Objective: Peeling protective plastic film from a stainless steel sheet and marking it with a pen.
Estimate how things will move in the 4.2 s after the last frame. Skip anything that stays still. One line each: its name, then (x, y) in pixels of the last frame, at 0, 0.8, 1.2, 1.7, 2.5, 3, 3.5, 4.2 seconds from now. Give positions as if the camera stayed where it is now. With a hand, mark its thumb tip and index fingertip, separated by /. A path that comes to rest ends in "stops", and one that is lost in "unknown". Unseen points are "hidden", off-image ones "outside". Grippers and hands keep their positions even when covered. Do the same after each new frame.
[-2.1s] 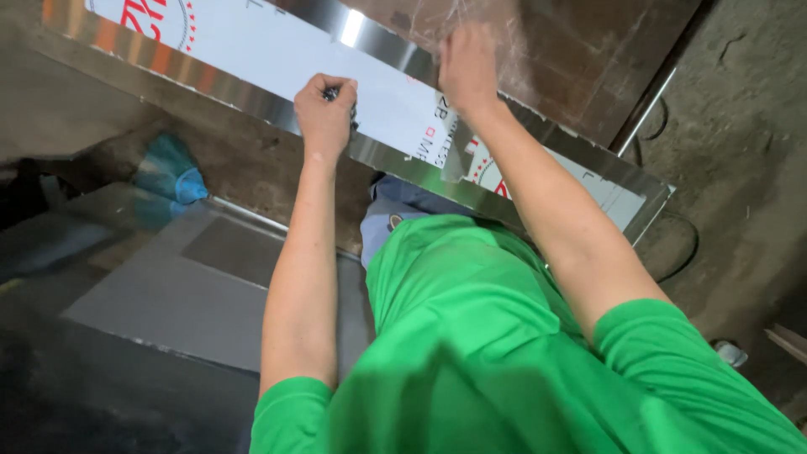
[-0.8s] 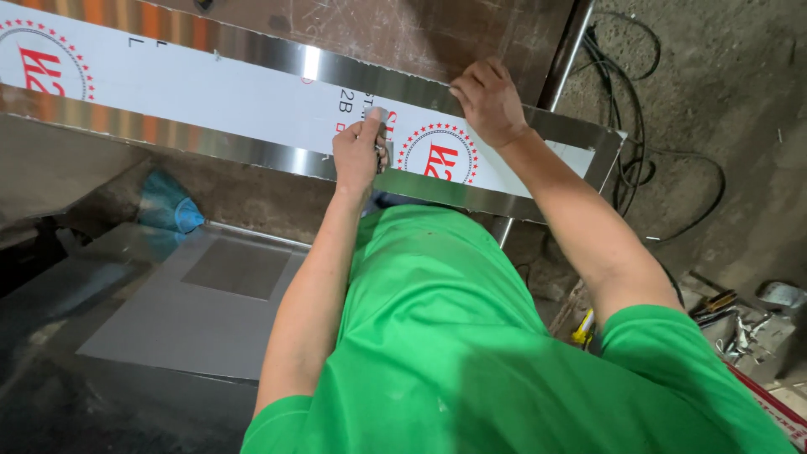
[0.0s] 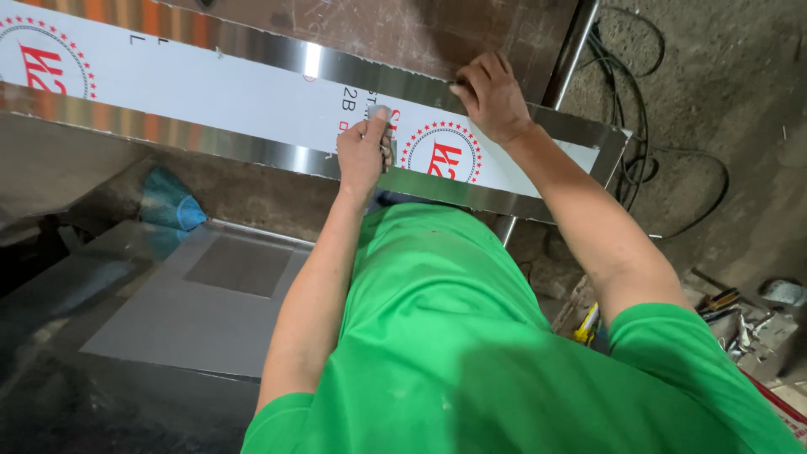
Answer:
black marker pen: (387, 146) (391, 145) (391, 147) (394, 147) (393, 148) (396, 145) (414, 145) (420, 133)
left hand: (382, 112)/(384, 142) (387, 113)/(390, 145) (388, 112)/(390, 143) (389, 113)/(392, 141) (390, 114)/(390, 145) (393, 111)/(395, 140) (409, 105)/(409, 137) (432, 125)/(423, 126)
right hand: (457, 85)/(463, 79) (452, 86)/(459, 82) (493, 61)/(501, 49) (485, 98)/(491, 96) (490, 93)/(496, 88) (489, 65)/(498, 61) (488, 111)/(493, 106) (546, 103)/(549, 105)

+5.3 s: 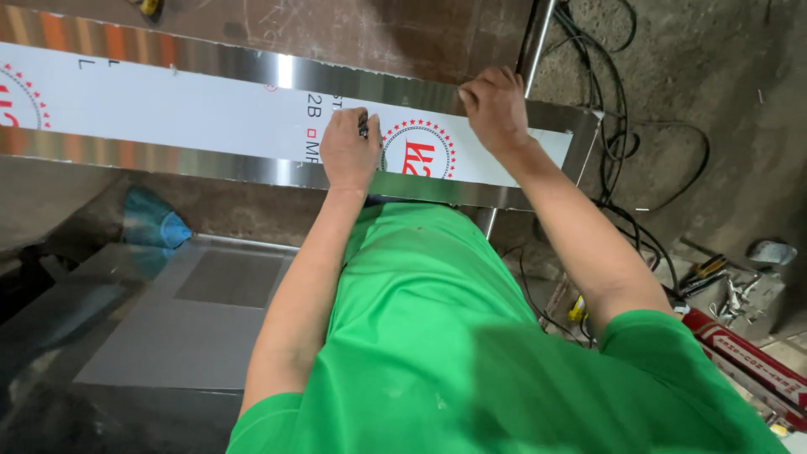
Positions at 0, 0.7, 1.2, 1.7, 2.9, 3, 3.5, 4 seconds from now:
right hand: (462, 93)/(464, 92) (460, 89)/(468, 90) (511, 91)/(512, 89) (492, 98)/(495, 100) (514, 78)/(517, 72) (510, 75)/(516, 70) (508, 98)/(512, 100) (613, 133)/(614, 132)

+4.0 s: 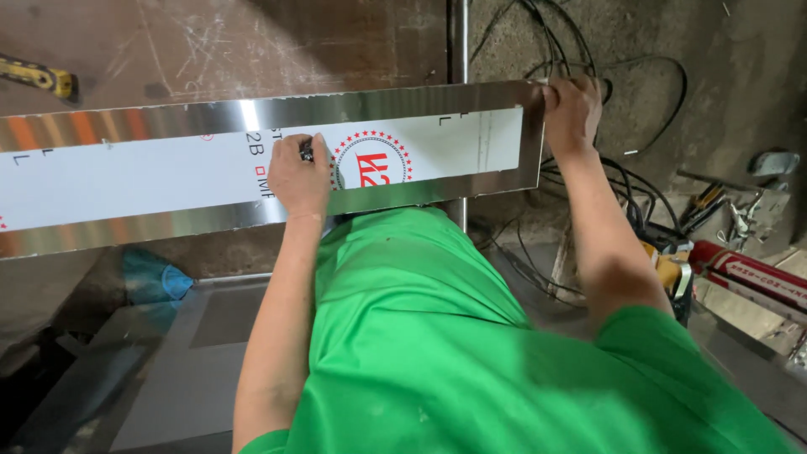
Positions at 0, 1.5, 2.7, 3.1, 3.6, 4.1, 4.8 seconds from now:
black marker pen: (306, 150) (409, 128) (410, 132) stops
left hand: (317, 137)/(306, 142) (434, 144)/(421, 82) stops
right hand: (551, 86)/(551, 85) (549, 93)/(549, 89) (548, 86)/(553, 83) (565, 78)/(566, 77) (551, 79)/(557, 73) (549, 87)/(556, 88) (554, 97)/(557, 99)

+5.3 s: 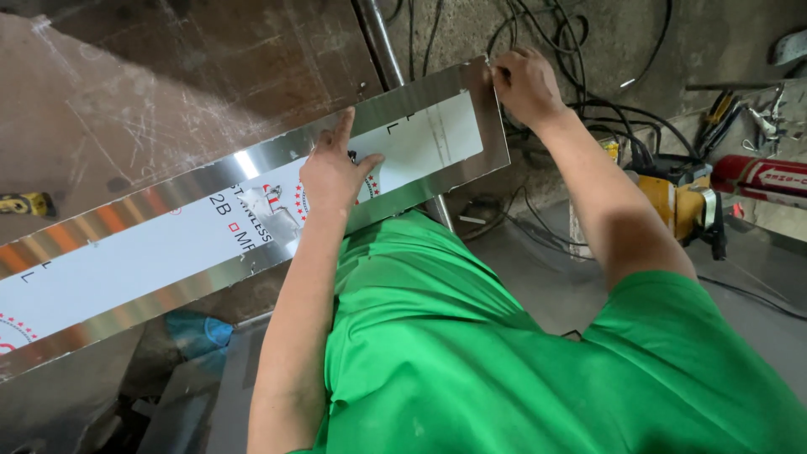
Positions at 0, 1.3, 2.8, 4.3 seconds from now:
black marker pen: (352, 156) (291, 181) (226, 303) (204, 311)
left hand: (382, 163)/(347, 108) (296, 152)/(319, 175) (226, 286)/(239, 282) (207, 296)/(217, 296)
right hand: (497, 71)/(498, 67) (318, 182)/(322, 173) (301, 261)/(262, 223) (262, 257)/(261, 266)

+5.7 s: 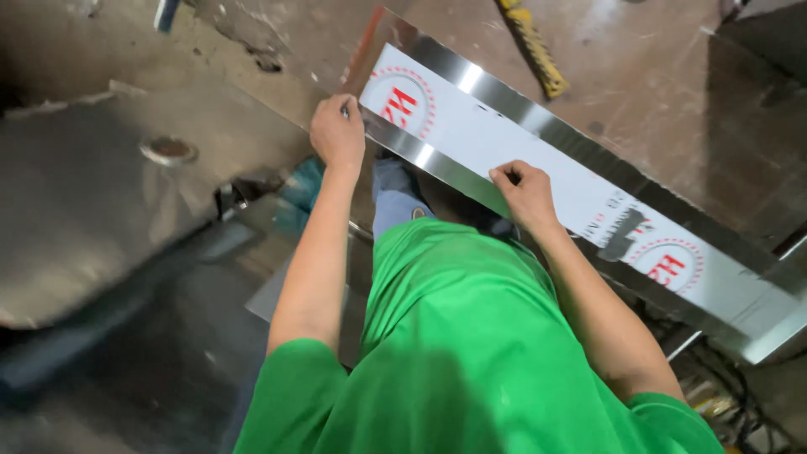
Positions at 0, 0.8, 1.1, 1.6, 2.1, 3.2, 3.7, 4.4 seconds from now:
long stainless steel sheet with white printed film: (555, 183) (555, 183) (555, 183) (572, 202) (536, 176) (584, 243) stops
small notched metal template: (623, 236) (623, 236) (623, 236) (623, 236) (623, 236) (551, 215) (513, 50) (513, 50)
left hand: (352, 99)/(348, 100) outside unknown
right hand: (493, 174)/(497, 177) (426, 162)/(431, 169) (426, 159)/(430, 166) (420, 155)/(452, 123) (548, 214)/(591, 220) (573, 225)/(565, 227) (609, 312)/(615, 313) (642, 378)/(639, 376)

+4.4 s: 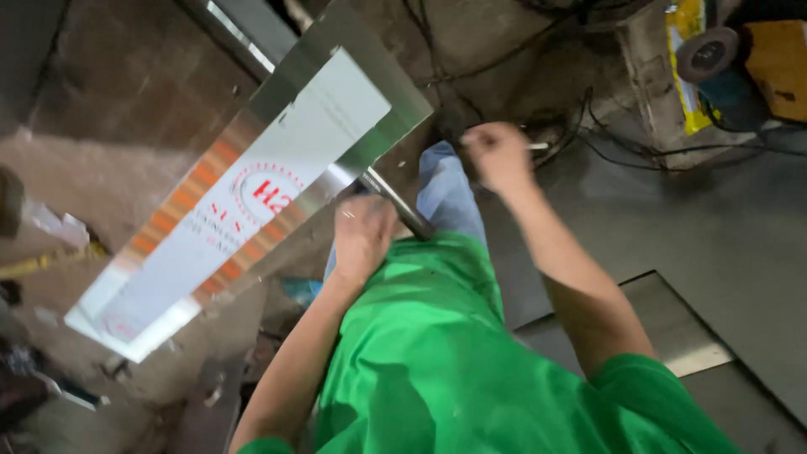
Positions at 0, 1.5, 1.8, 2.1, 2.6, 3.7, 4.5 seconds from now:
left hand: (395, 218)/(388, 201) (385, 199)/(357, 162) (385, 198)/(356, 162) (371, 109)/(330, 72) (336, 34)/(322, 23) (326, 19)/(318, 6) (326, 26)/(321, 6)
right hand: (470, 138)/(473, 136) (391, 150)/(402, 152) (404, 149)/(409, 144) (466, 159)/(466, 173) (466, 161)/(467, 162) (436, 129)/(438, 129) (445, 140)/(445, 141)

